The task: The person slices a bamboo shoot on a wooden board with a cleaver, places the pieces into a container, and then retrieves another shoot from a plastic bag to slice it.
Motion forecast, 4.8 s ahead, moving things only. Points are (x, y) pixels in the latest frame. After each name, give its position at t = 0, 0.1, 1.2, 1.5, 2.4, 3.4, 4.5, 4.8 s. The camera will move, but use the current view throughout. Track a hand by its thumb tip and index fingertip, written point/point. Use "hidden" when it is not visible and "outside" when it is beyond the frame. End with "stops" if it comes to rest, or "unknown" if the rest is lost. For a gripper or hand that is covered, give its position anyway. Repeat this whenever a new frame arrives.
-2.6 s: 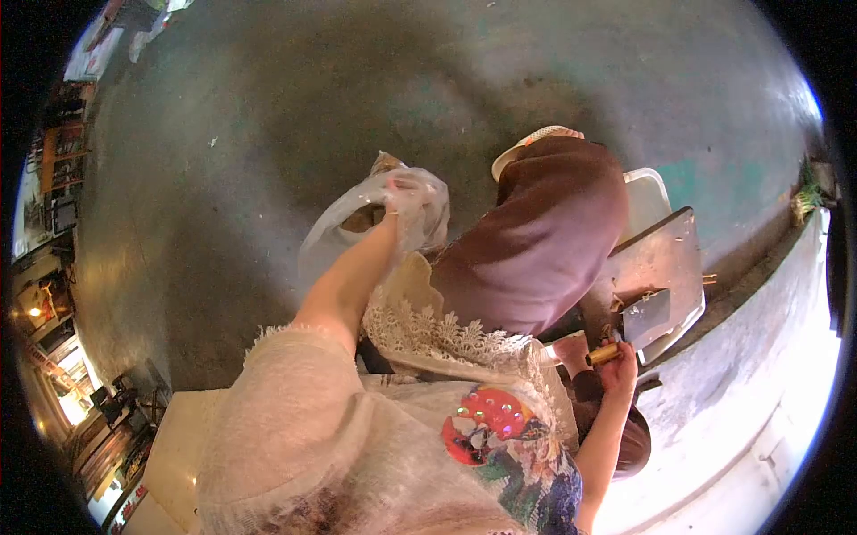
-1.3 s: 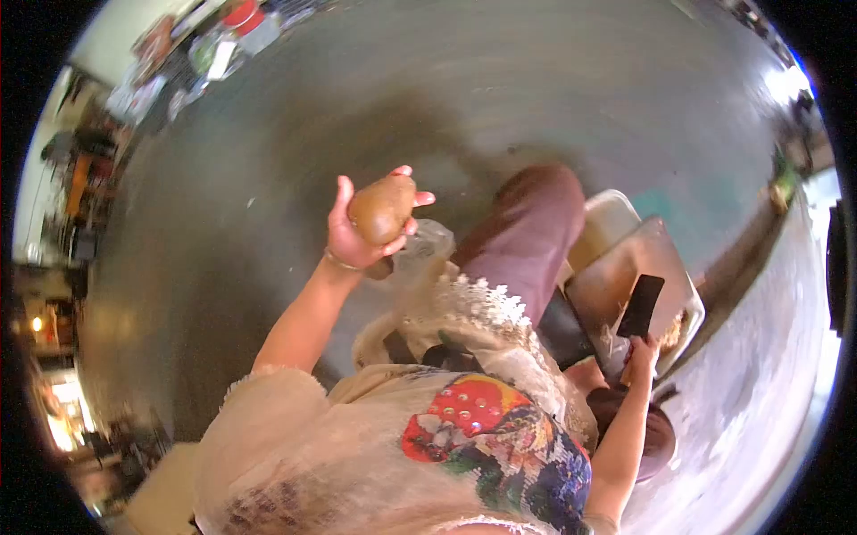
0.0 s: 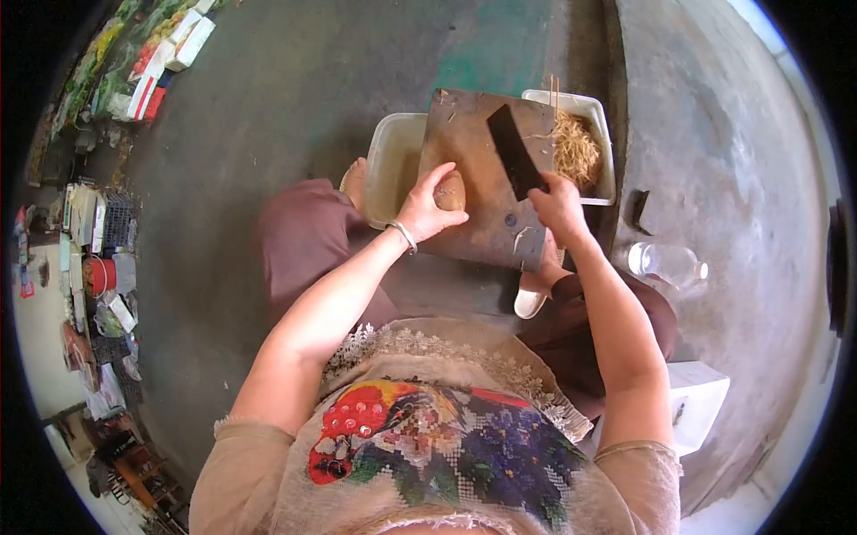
cleaver with wooden handle: (517, 155) (504, 171) (491, 185) (481, 190) (478, 195) (479, 191) (466, 174) (477, 197)
left hand: (465, 215)/(451, 164) (464, 221)/(472, 168) (449, 195)/(446, 167) (449, 193)/(441, 164) (461, 186)/(438, 170) (459, 186)/(437, 172) (458, 185)/(437, 167) (465, 182)/(443, 169)
right hand: (533, 191)/(532, 179) (522, 205)/(522, 194) (503, 223)/(506, 221) (496, 235)/(497, 229) (498, 231)/(499, 229) (499, 229)/(497, 224) (491, 219)/(491, 218) (504, 252)/(504, 246)

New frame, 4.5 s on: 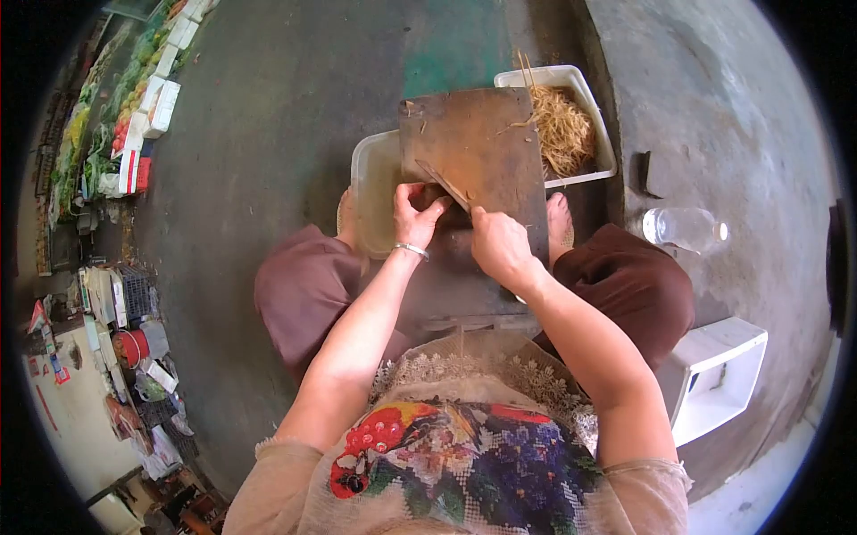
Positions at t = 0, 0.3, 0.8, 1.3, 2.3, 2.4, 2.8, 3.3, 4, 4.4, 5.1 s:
cleaver with wooden handle: (447, 189) (462, 211) (444, 185) (457, 204) (458, 206) (451, 197) (436, 176) (448, 185) (456, 209) (467, 215) (464, 215)
right hand: (484, 229)/(484, 228) (503, 263)/(503, 256) (478, 224)/(479, 219) (498, 254)/(496, 248) (497, 255)/(496, 248) (490, 245)/(489, 241) (471, 217)/(469, 214) (481, 224)/(482, 221) (493, 249)/(493, 246) (504, 258)/(504, 255) (506, 263)/(503, 256)

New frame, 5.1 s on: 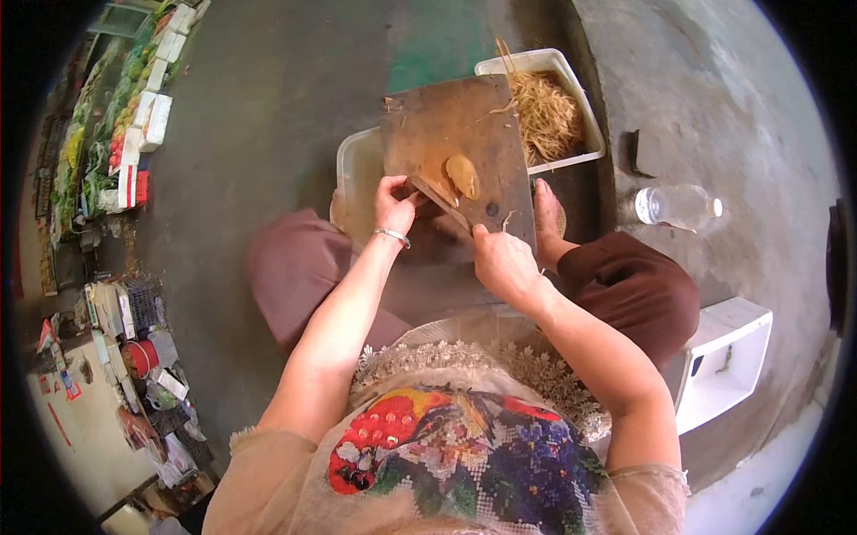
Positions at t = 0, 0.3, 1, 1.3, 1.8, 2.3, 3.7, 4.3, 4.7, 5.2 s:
cleaver with wooden handle: (443, 206) (431, 191) (425, 187) (440, 206) (416, 172) (440, 205) (440, 204) (414, 170) (429, 190) (439, 209)
right hand: (488, 251)/(485, 244) (478, 238)/(476, 232) (463, 228)/(465, 222) (485, 256)/(484, 246) (455, 214)/(454, 209) (484, 253)/(482, 245) (482, 252)/(480, 245) (450, 209)/(450, 207) (460, 226)/(461, 221) (488, 263)/(486, 251)

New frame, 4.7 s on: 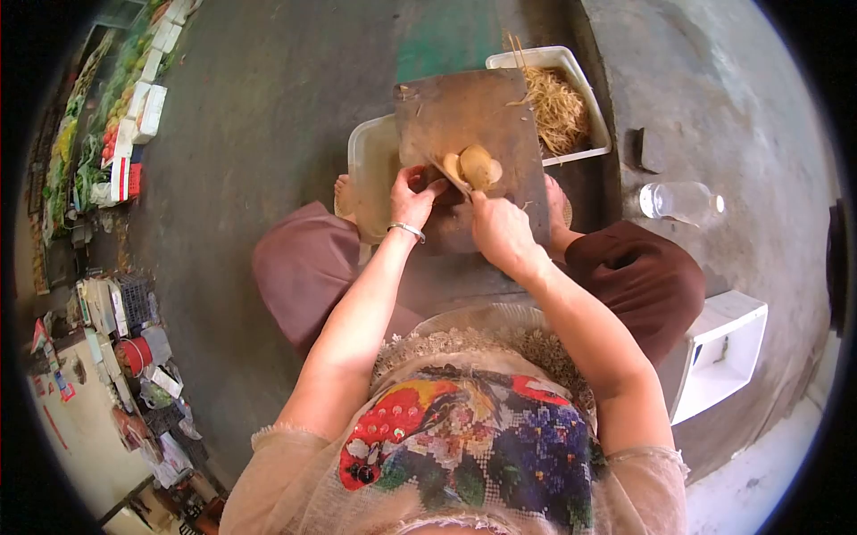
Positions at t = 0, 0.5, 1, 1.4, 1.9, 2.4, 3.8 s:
cleaver with wooden handle: (451, 178) (463, 197) (445, 178) (432, 160) (460, 196) (432, 164) (443, 171)
right hand: (483, 214)/(483, 209) (511, 251)/(509, 239) (488, 220)/(485, 219) (467, 200)/(468, 196) (508, 244)/(506, 237) (470, 200)/(469, 198) (478, 205)/(478, 204)

